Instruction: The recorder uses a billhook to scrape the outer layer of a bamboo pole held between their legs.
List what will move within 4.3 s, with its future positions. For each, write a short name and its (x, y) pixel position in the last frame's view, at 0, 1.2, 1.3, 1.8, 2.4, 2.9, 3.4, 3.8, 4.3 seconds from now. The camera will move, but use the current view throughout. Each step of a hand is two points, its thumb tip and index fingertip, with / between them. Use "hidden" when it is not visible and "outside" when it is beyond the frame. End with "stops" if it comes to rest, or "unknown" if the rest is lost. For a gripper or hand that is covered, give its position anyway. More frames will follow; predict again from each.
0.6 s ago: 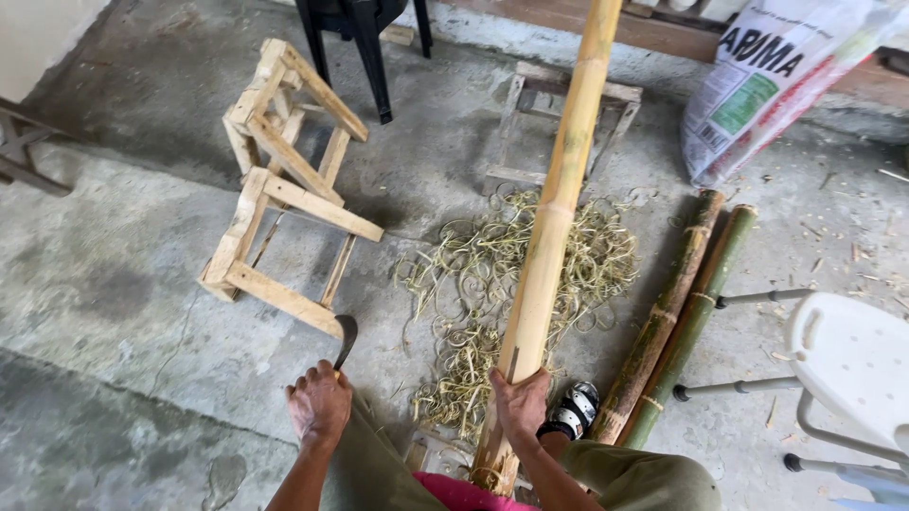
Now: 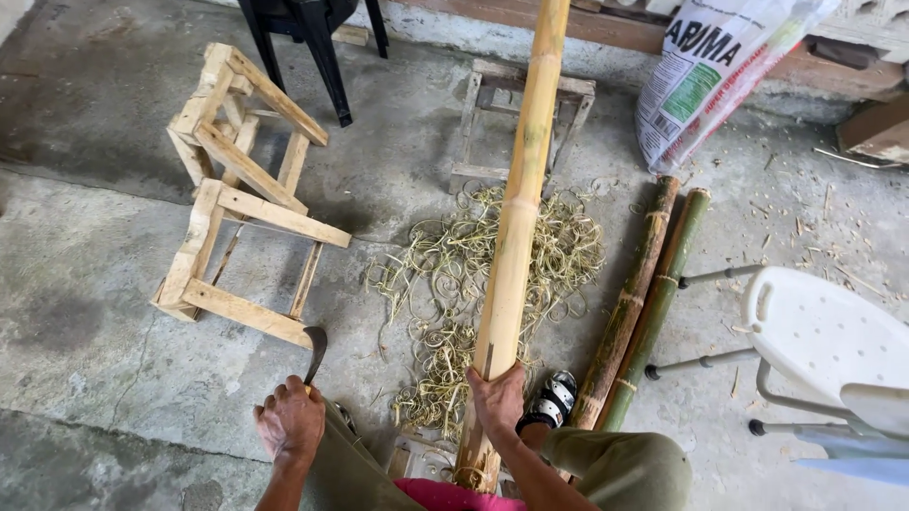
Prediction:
billhook with curved dark blade: (314, 359) (314, 339) (315, 311) (503, 322) (504, 323) (486, 390) (499, 318) (476, 405) (500, 302)
left hand: (312, 390)/(299, 394) (315, 362)/(298, 370) (325, 332)/(308, 344) (484, 327)/(461, 343) (496, 324)/(472, 332) (478, 392)/(458, 394) (486, 322)/(469, 324) (470, 410)/(446, 417) (488, 308)/(472, 310)
right hand: (468, 371)/(509, 368) (476, 368)/(503, 360) (501, 349)/(510, 348) (534, 319)/(542, 305) (517, 330)/(534, 333) (511, 402)/(515, 412) (512, 325)/(532, 334) (509, 417)/(516, 426) (518, 311)/(532, 319)

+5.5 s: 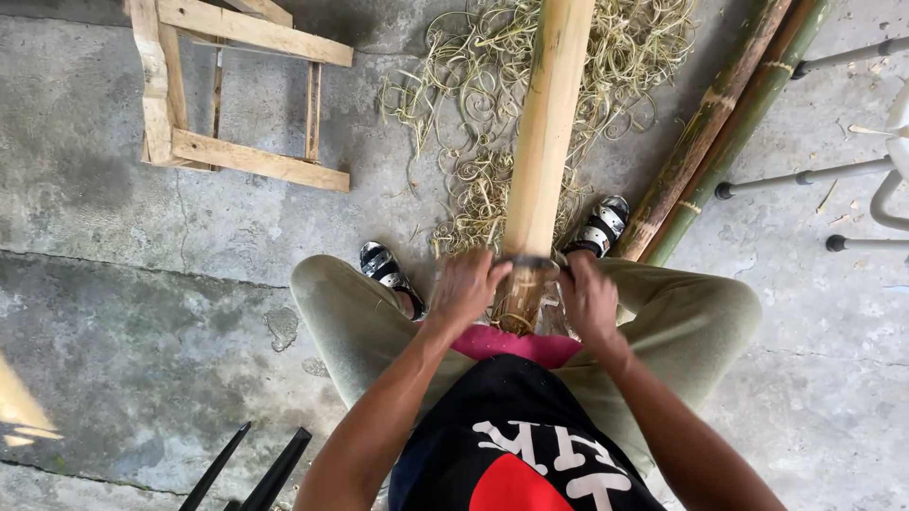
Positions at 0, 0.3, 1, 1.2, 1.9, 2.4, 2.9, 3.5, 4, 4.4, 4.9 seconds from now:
billhook with curved dark blade: (523, 263) (529, 234) (512, 288) (522, 242) (512, 293) (522, 302) (519, 294) (515, 292) (511, 279) (509, 292) (510, 273)
left hand: (509, 267)/(488, 271) (510, 239)/(491, 245) (495, 292)/(477, 284) (504, 245)/(486, 253) (495, 297)/(477, 290) (507, 305)/(487, 297) (506, 302)/(487, 297) (506, 295)/(488, 283) (498, 288)/(474, 290) (496, 294)/(479, 285) (495, 281)/(480, 283)
right hand: (561, 269)/(570, 275) (562, 242)/(571, 250) (545, 294)/(560, 299) (558, 256)/(567, 265) (540, 305)/(555, 287) (552, 308)/(555, 298) (551, 307)/(564, 297) (551, 303)/(552, 296) (551, 288)/(556, 292) (551, 294)/(559, 293) (545, 283)/(554, 279)

